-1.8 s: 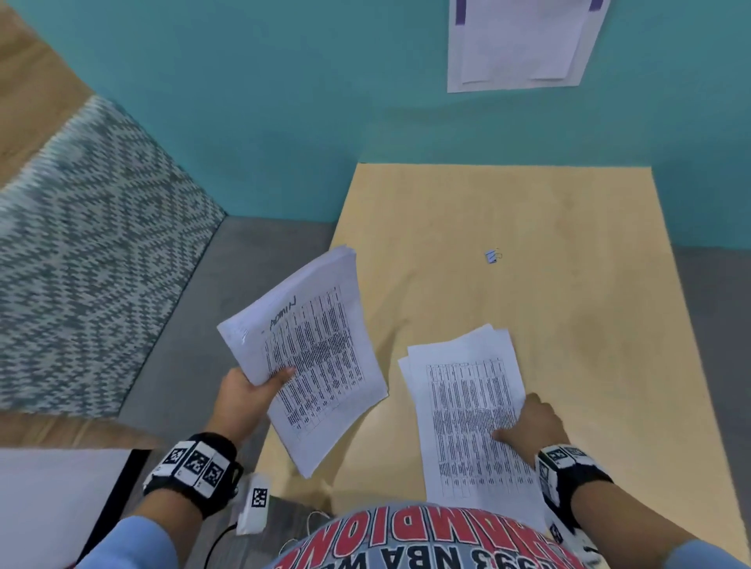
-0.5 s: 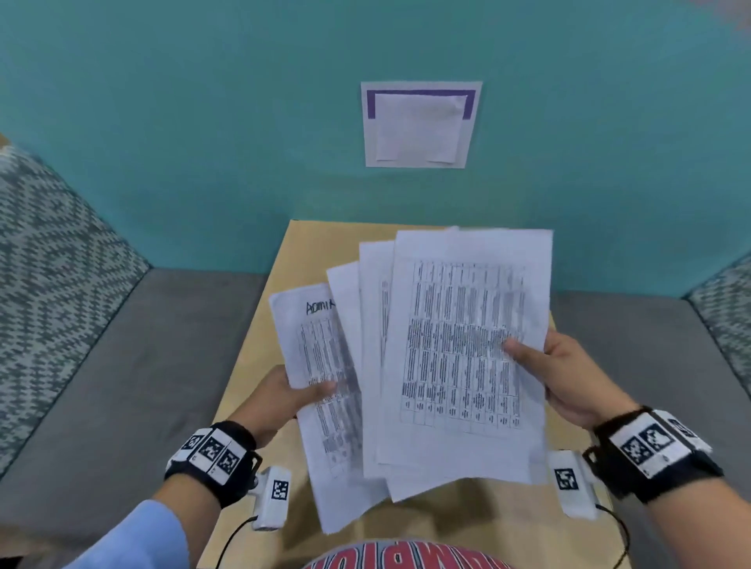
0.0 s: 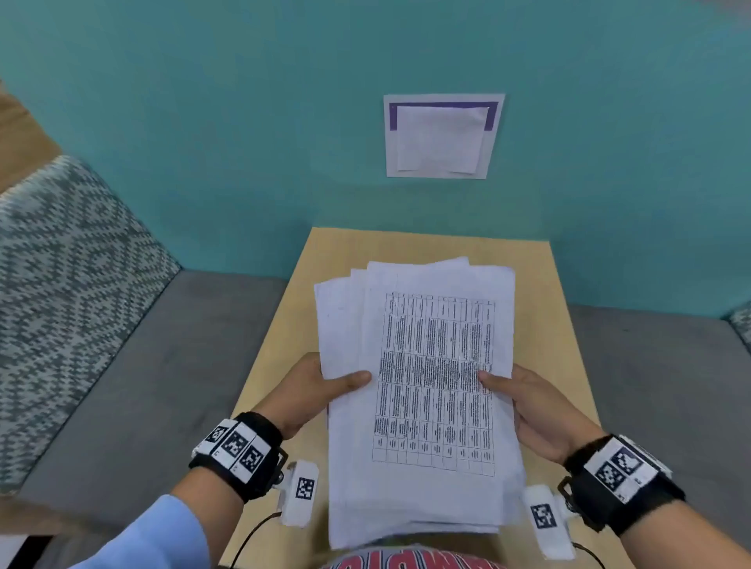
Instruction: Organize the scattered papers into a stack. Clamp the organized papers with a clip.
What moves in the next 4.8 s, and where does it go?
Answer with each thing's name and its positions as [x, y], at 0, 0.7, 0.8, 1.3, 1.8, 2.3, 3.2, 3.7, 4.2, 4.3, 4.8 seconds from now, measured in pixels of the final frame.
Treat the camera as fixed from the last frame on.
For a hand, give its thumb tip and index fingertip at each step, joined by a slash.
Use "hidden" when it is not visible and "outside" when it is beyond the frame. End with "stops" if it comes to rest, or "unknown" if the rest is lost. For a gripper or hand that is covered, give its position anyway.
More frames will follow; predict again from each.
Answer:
stack of printed papers: [425, 397] [431, 383] [430, 393] [428, 397] [440, 411] [431, 381] [424, 398] [404, 393] [431, 400] [421, 399] [429, 408]
left hand: [367, 370]/[368, 357] [382, 385]/[378, 366] [382, 395]/[378, 371] [379, 385]/[375, 363] [397, 382]/[401, 381] [352, 358]/[363, 347] [351, 396]/[356, 382] [461, 447]/[490, 385] [418, 395]/[404, 398] [400, 386]/[384, 391] [377, 383]/[351, 384]
right hand: [480, 378]/[464, 367] [474, 392]/[477, 377] [472, 402]/[477, 382] [471, 405]/[475, 390] [464, 408]/[456, 403] [517, 393]/[505, 372] [494, 426]/[489, 409] [481, 430]/[476, 407] [482, 419]/[464, 409] [480, 415]/[464, 404] [513, 416]/[506, 433]

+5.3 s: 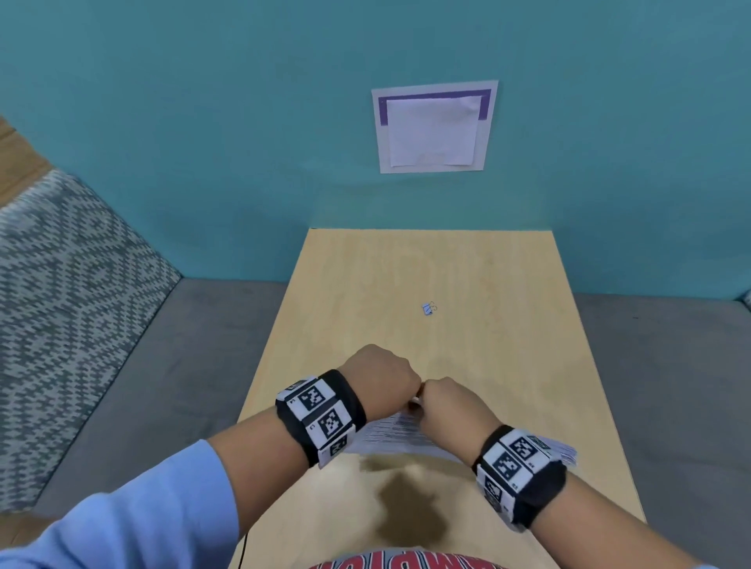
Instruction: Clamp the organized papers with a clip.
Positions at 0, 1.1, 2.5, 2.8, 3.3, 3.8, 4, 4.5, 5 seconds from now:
stack of printed papers: [405, 438] [432, 362] [428, 361] [406, 383] [369, 393] [335, 413] [335, 404] [365, 412] [390, 445]
small blue binder clip: [427, 310] [427, 310] [427, 310] [427, 310] [427, 310] [424, 309] [424, 328] [483, 374] [491, 380]
left hand: [395, 382]/[386, 392] [382, 327]/[386, 315] [405, 341]/[385, 363] [378, 330]/[379, 345] [348, 358]/[327, 378] [309, 384]/[276, 406] [313, 378]/[274, 391] [346, 368]/[304, 379] [376, 398]/[323, 409]
right hand: [419, 411]/[419, 412] [470, 348]/[461, 341] [448, 345]/[464, 378] [425, 346]/[426, 342] [436, 299]/[441, 310] [432, 303]/[434, 310] [428, 325]/[430, 327] [495, 381]/[487, 375] [504, 405]/[509, 373]

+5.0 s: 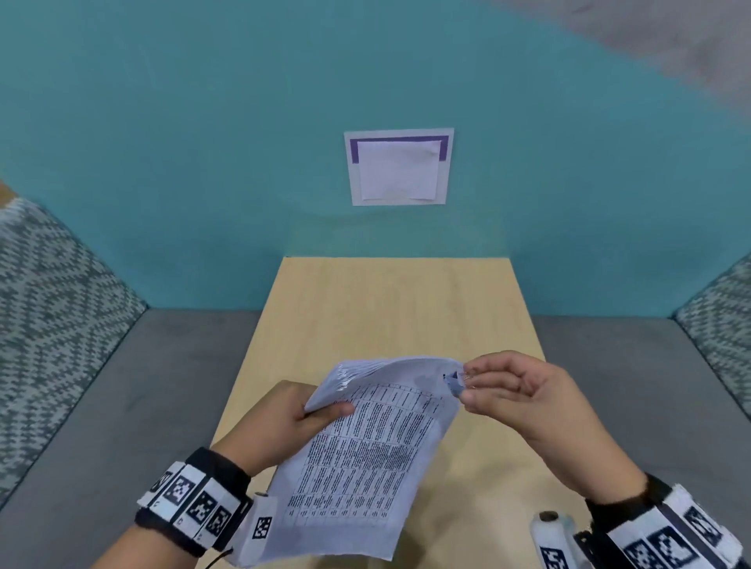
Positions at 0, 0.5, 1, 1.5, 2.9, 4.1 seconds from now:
stack of printed papers: [366, 452] [360, 451] [358, 451] [357, 468] [384, 454] [396, 388]
small blue binder clip: [454, 382] [438, 368] [428, 378] [411, 385] [383, 403] [383, 278]
left hand: [352, 408]/[302, 420] [344, 410]/[288, 420] [314, 411]/[338, 413] [339, 422]/[310, 441] [391, 372]/[375, 416] [351, 359]/[353, 348]
right hand: [465, 404]/[469, 376] [450, 389]/[453, 383] [441, 395]/[450, 395] [418, 401]/[418, 383] [394, 408]/[395, 410] [437, 412]/[427, 395]

